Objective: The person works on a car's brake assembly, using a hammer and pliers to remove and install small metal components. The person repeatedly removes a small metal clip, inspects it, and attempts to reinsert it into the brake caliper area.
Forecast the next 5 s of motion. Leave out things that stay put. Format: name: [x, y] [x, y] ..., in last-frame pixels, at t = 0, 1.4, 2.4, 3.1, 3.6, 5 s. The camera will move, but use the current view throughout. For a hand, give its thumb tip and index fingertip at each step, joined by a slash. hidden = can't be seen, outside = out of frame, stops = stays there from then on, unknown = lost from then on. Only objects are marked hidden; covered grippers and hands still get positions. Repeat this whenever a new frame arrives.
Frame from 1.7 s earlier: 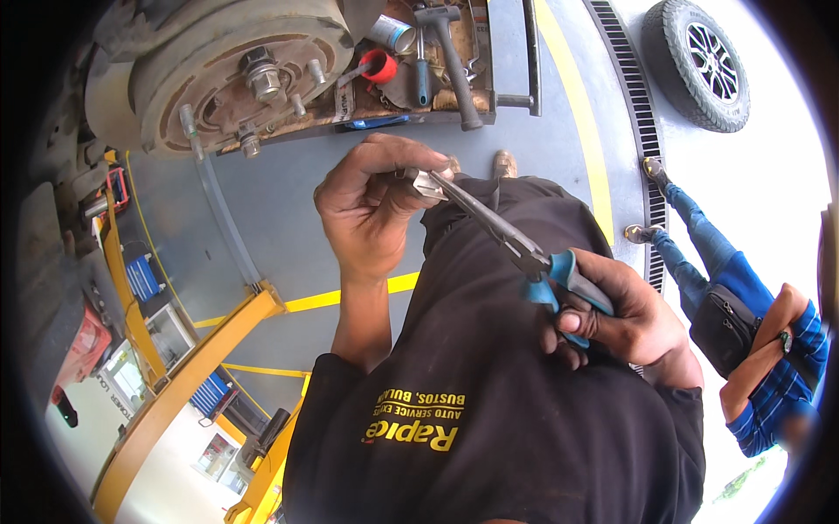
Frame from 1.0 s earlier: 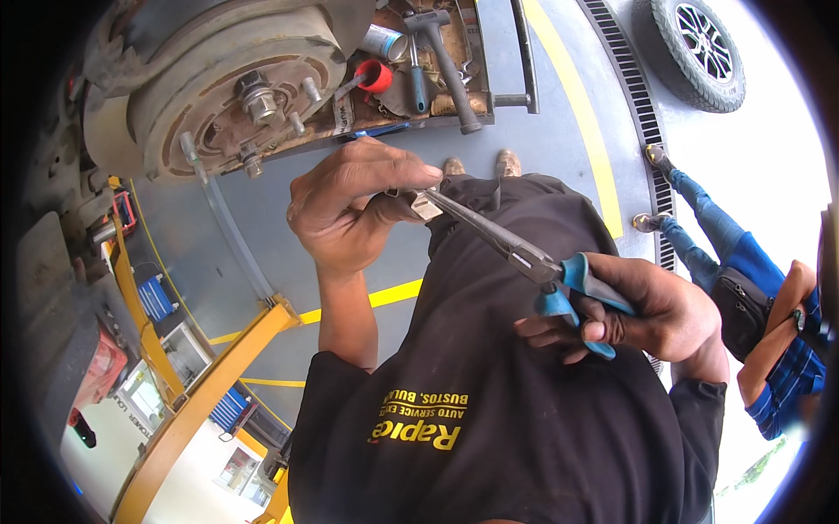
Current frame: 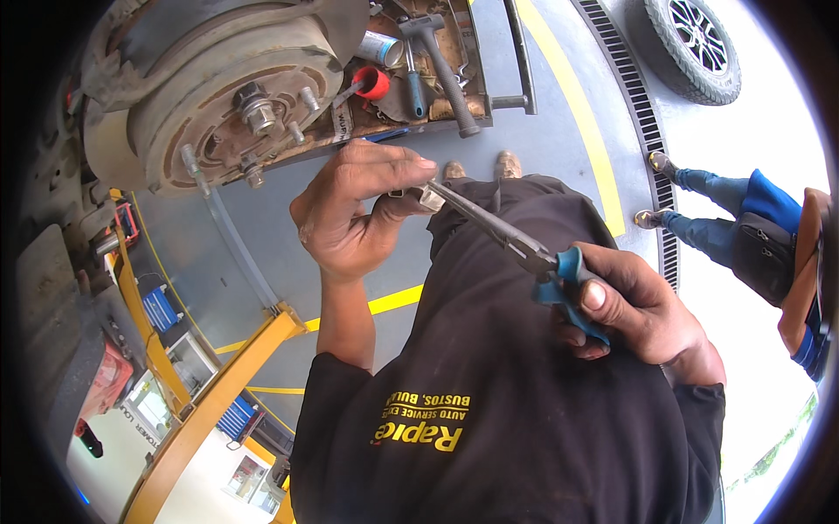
blue-handled needle-nose pliers: [539, 259] [546, 256] [553, 133] [545, 224] [546, 241] [451, 33]
small metal brake clip: [429, 198] [429, 187] [400, 121] [401, 147] [413, 173] [340, 116]
left hand: [441, 203]/[418, 166] [432, 177]/[410, 152] [391, 127]/[392, 90] [397, 146]/[381, 111] [401, 164]/[378, 133] [341, 113]/[330, 81]
right hand: [590, 287]/[570, 312] [585, 296]/[572, 309] [592, 187]/[607, 166] [591, 282]/[560, 282] [595, 286]/[590, 316] [449, 52]/[457, 38]

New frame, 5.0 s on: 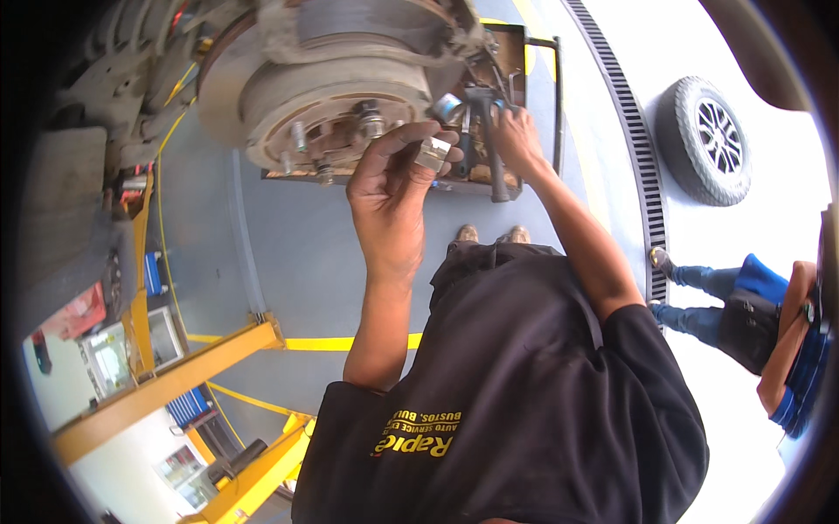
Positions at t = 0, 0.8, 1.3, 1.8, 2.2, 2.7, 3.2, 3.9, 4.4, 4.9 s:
blue-handled needle-nose pliers: [501, 107] hidden hidden hidden hidden hidden [489, 123] stops
small metal brake clip: [433, 153] [353, 81] [301, 41] [303, 35] [303, 35] [302, 37] [296, 40] [303, 34] stops
left hand: [436, 152]/[431, 125] [273, 82]/[239, 66] [319, 49]/[265, 29] [314, 48]/[269, 39] [324, 38]/[270, 33] [315, 43]/[263, 44] [311, 43]/[258, 41] [314, 47]/[246, 35] [317, 49]/[249, 44] [308, 54]/[277, 65]
right hand: [497, 125]/[506, 114] [323, 45]/[313, 15] [320, 37]/[317, 23] [322, 30]/[320, 16] [327, 28]/[323, 12] [338, 29]/[329, 17] [340, 13]/[312, 14] [319, 19]/[309, 0] [344, 11]/[319, 14] [344, 9]/[319, 18]

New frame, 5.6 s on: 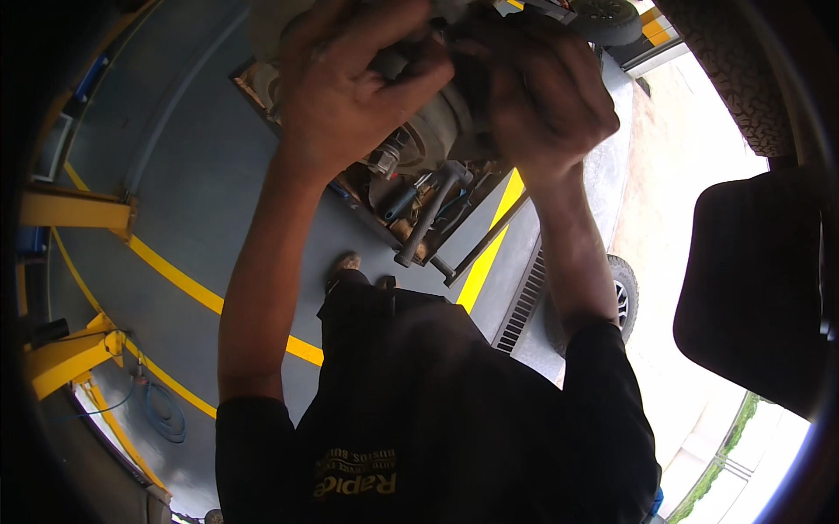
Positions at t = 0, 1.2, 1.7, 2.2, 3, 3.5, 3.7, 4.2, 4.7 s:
small metal brake clip: [440, 33] hidden hidden hidden hidden hidden [466, 22] [490, 29] [505, 26]
left hand: [421, 49]/[399, 42] [435, 42]/[409, 27] [423, 46]/[424, 29] [454, 29]/outside [425, 41]/outside [420, 45]/outside [436, 38]/outside [433, 39]/outside [428, 31]/outside
right hand: [503, 47]/[480, 33] [486, 41]/[482, 32] [497, 40]/[487, 19] [501, 42]/[490, 18] [479, 34]/[484, 8] [498, 42]/[485, 25] [507, 38]/[495, 23] [499, 45]/[515, 28] [502, 43]/[519, 28]

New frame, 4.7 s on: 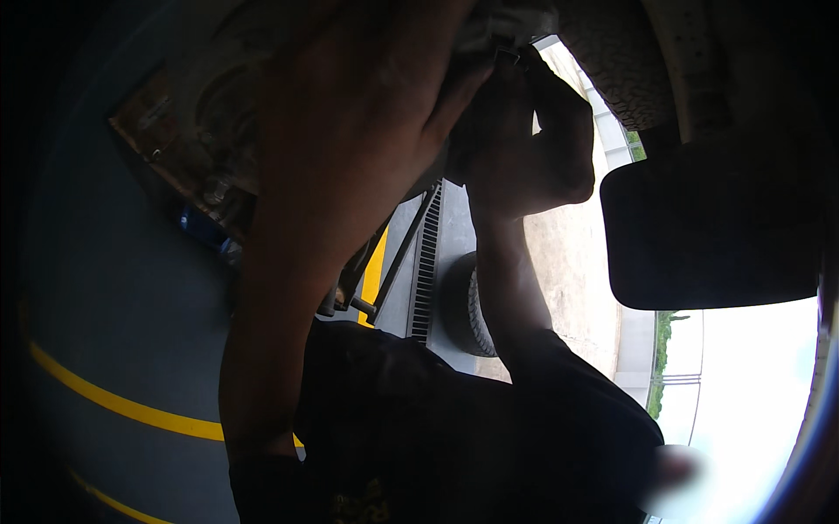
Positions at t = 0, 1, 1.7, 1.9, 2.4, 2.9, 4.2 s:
blue-handled needle-nose pliers: hidden hidden hidden [379, 242] [349, 409] [319, 459] [302, 441]
small metal brake clip: [507, 55] [320, 342] [303, 319] [293, 303] [298, 298] [304, 312] [309, 332]
left hand: [475, 50]/outside [317, 354]/[308, 336] [294, 325]/[288, 286] [286, 314]/[284, 277] [289, 292]/[305, 278] [298, 300]/[311, 293] [298, 303]/[311, 301]
right hand: [497, 70]/[525, 61] [350, 317]/[354, 306] [353, 231]/[370, 228] [372, 241]/[383, 245] [365, 441]/[341, 435] outside/[333, 510] [403, 502]/[352, 503]

